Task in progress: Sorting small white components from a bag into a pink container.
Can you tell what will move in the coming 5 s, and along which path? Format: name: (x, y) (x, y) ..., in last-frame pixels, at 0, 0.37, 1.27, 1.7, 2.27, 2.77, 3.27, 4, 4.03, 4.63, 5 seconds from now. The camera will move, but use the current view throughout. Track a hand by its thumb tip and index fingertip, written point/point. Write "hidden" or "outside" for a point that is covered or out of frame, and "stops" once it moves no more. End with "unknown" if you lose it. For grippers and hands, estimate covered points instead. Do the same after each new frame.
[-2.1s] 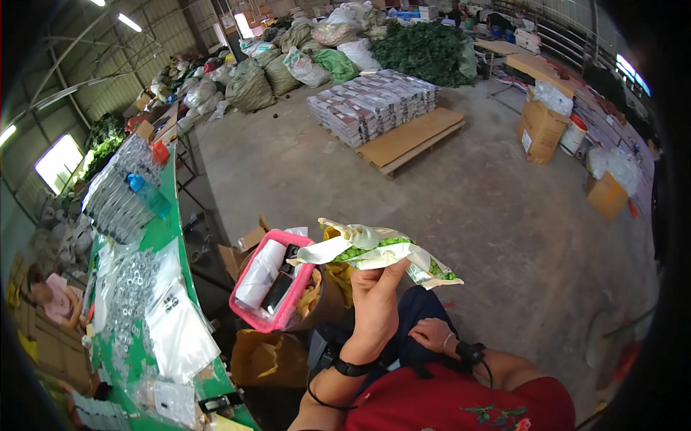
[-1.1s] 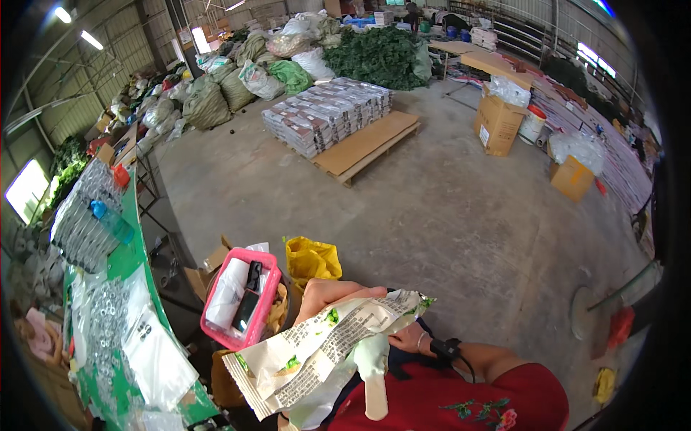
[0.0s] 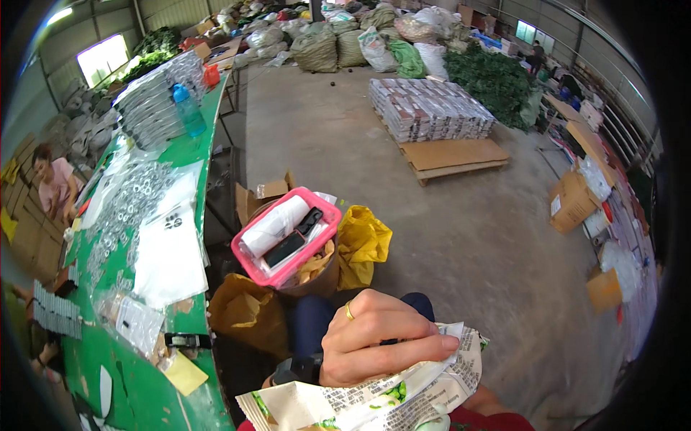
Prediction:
green popsicle in torn wrapper: (397, 403) (380, 406) (345, 241) (322, 244) (362, 358) (406, 395) (402, 382) (387, 237) (388, 237) (392, 318) (408, 300)
left hand: (437, 362)/(449, 335) (416, 360)/(422, 332) (367, 267)/(365, 246) (351, 260)/(350, 244) (408, 334)/(407, 301) (444, 359)/(458, 338) (441, 346)/(454, 322) (398, 255)/(402, 243) (398, 256)/(402, 243) (422, 291)/(435, 276) (442, 302)/(457, 289)

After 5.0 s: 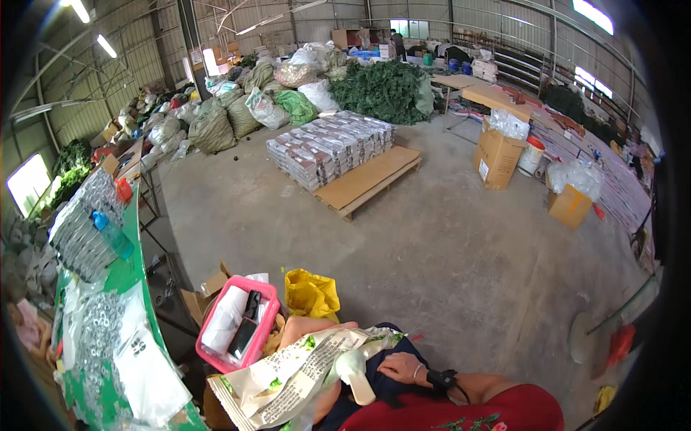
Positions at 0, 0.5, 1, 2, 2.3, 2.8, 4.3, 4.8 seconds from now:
green popsicle in torn wrapper: (322, 364) (334, 355) (334, 354) (329, 386) (362, 420) (401, 426) (329, 282) (328, 299)
left hand: (359, 352)/(363, 339) (368, 351)/(372, 338) (357, 350)/(359, 337) (367, 363)/(357, 333) (377, 383)/(377, 368) (429, 404)/(430, 402) (347, 294)/(345, 281) (343, 307)/(335, 294)

